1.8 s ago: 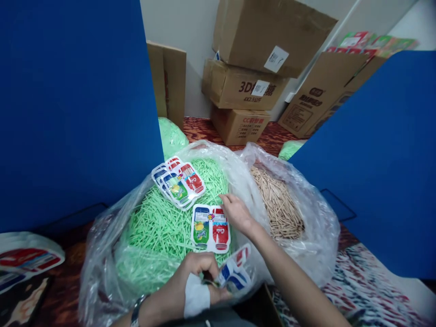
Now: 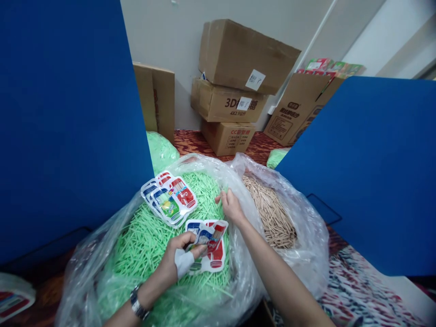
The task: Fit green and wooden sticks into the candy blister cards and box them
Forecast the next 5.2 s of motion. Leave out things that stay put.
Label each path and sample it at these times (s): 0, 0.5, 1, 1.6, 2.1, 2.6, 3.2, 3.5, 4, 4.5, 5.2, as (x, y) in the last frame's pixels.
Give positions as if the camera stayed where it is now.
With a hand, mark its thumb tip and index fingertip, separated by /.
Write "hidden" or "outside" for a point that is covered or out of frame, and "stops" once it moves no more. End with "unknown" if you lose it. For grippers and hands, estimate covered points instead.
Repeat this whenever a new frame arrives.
cola and lime printed candy pouch: (208, 236) (206, 238) (202, 236) (206, 238) (205, 244) (214, 256) (216, 269) (214, 260) (210, 250) (210, 245) (202, 238)
bunch of green sticks: (222, 193) (222, 189) (235, 185) (217, 214) (211, 236) (219, 270) (224, 284) (222, 276) (209, 257) hidden hidden
a few green sticks: hidden hidden hidden hidden hidden hidden hidden hidden hidden (231, 203) (209, 232)
left hand: (202, 246)/(193, 252) (200, 247)/(191, 254) (201, 248)/(188, 254) (205, 249)/(196, 255) (206, 249)/(198, 254) (203, 273)/(207, 272) (202, 286)/(207, 279) (202, 280)/(206, 276) (201, 268)/(201, 264) (202, 262)/(200, 259) (196, 253)/(194, 253)
right hand: (222, 192)/(219, 197) (218, 191)/(217, 196) (234, 180)/(231, 182) (216, 209)/(210, 210) (210, 227)/(207, 211) (208, 212)/(204, 212) (192, 241)/(191, 242) (210, 207)/(206, 203) (217, 203)/(208, 193) (229, 213)/(228, 192) (218, 231)/(212, 212)

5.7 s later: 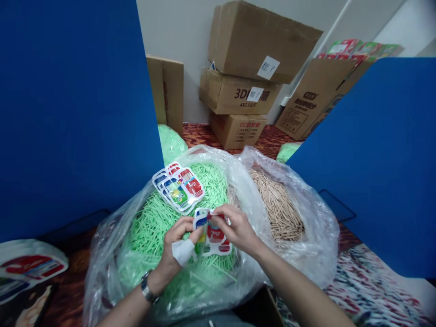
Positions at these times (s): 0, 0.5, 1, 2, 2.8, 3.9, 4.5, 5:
cola and lime printed candy pouch: (206, 228) (201, 224) (206, 222) (179, 186) stops
cola and lime printed candy pouch: (215, 239) (215, 239) (215, 239) (215, 239) (215, 229) (234, 218) (215, 232) (241, 220)
left hand: (196, 227)/(195, 235) (202, 227)/(196, 224) (201, 226)/(198, 219) (169, 183)/(158, 175) (204, 261)/(201, 258) unknown
right hand: (219, 214)/(216, 214) (217, 216)/(214, 217) (220, 211)/(217, 210) (221, 217)/(219, 205) (219, 214)/(220, 210) (228, 209)/(223, 210) (214, 230)/(201, 227) (225, 229)/(217, 220)

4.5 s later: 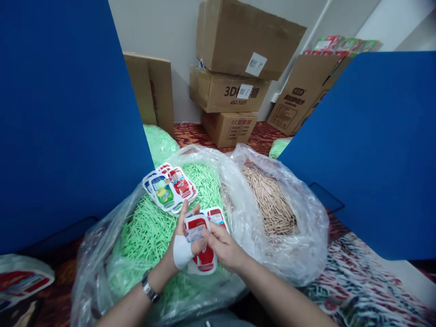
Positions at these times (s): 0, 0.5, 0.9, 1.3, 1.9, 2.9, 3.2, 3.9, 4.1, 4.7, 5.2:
cola and lime printed candy pouch: (197, 236) (220, 222) (244, 228) (228, 227) (229, 228) (231, 228) (233, 228) (236, 228) (241, 226) (277, 218) (279, 218)
bunch of tan wooden sticks: hidden hidden hidden hidden hidden hidden hidden (284, 214) (290, 209) (319, 186) (324, 186)
left hand: (205, 236)/(190, 203) (213, 232)/(212, 222) (231, 244)/(227, 240) (224, 243)/(219, 237) (222, 246)/(217, 236) (226, 245)/(218, 238) (228, 247)/(221, 245) (230, 248)/(226, 245) (233, 244)/(228, 245) (256, 228)/(249, 231) (259, 226)/(250, 231)
right hand: (204, 231)/(192, 228) (215, 230)/(207, 220) (232, 232)/(226, 230) (276, 208)/(274, 207) (263, 220)/(268, 212) (264, 214)/(265, 211) (267, 214)/(264, 210) (281, 201)/(277, 206) (289, 195)/(284, 198) (312, 187)/(301, 186) (319, 186)/(306, 185)

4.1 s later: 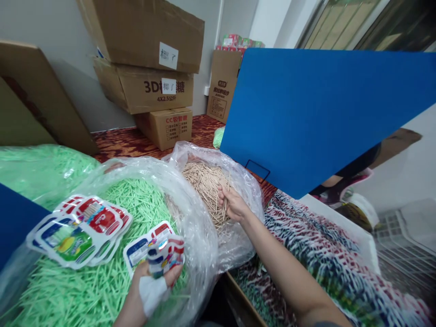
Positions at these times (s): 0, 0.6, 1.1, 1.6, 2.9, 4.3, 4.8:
cola and lime printed candy pouch: (165, 255) (195, 227) (197, 226) (195, 226) (182, 229) (147, 284) (148, 282)
bunch of tan wooden sticks: (225, 200) (229, 178) (233, 176) (221, 193) (192, 220) hidden hidden
left hand: (178, 267)/(174, 270) (198, 234)/(193, 241) (200, 232)/(193, 241) (197, 229)/(191, 240) (178, 226)/(180, 222) (149, 303)/(129, 316) (149, 299)/(132, 311)
right hand: (221, 187)/(220, 190) (222, 182)/(216, 182) (228, 178)/(222, 179) (218, 192)/(208, 194) (191, 208)/(187, 201) (139, 207)/(148, 189) unknown

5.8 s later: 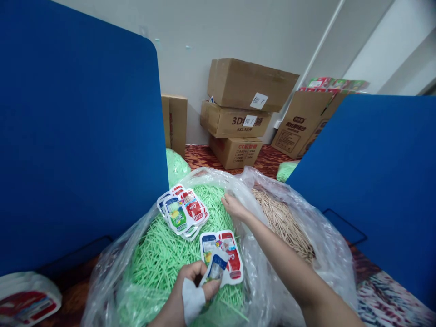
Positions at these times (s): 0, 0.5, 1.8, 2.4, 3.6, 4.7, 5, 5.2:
cola and lime printed candy pouch: (215, 268) (217, 266) (219, 243) (216, 240) (215, 235) (214, 234) (214, 233) (208, 234)
bunch of green sticks: hidden hidden (242, 200) (232, 220) hidden hidden hidden hidden
left hand: (219, 281)/(203, 286) (220, 280)/(204, 284) (219, 253)/(209, 257) (217, 246)/(213, 255) (215, 244)/(209, 251) (201, 235)/(201, 241) (207, 241)/(200, 228) (208, 238)/(205, 230)
right hand: (221, 199)/(221, 202) (213, 207)/(214, 204) (240, 200)/(234, 200) (226, 224)/(220, 221) (224, 227)/(218, 209) (224, 222)/(223, 220) (223, 221)/(223, 220) (219, 223)/(220, 223)

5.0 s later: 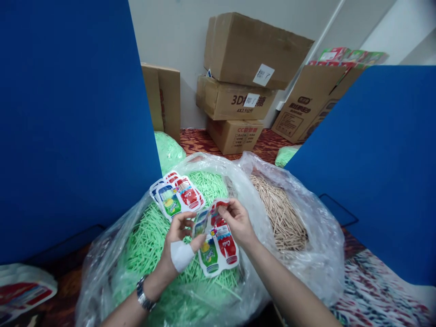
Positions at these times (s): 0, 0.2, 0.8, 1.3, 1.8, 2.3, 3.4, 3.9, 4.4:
cola and lime printed candy pouch: (210, 222) (203, 223) (179, 194) stops
cola and lime printed candy pouch: (218, 250) (218, 250) (218, 250) (218, 245) (221, 230) (243, 233) (275, 239) (245, 241) (247, 241)
left hand: (201, 231)/(194, 218) (202, 228)/(199, 220) (189, 223)/(192, 210) (193, 225)/(194, 214) (209, 238)/(204, 212) (221, 235)/(199, 205) unknown
right hand: (219, 211)/(219, 209) (214, 213)/(215, 212) (190, 188)/(192, 175) (223, 226)/(226, 220) (231, 213)/(229, 215) (242, 220)/(234, 221) (256, 239)/(255, 242) (298, 230)/(294, 228) (315, 246)/(309, 239)

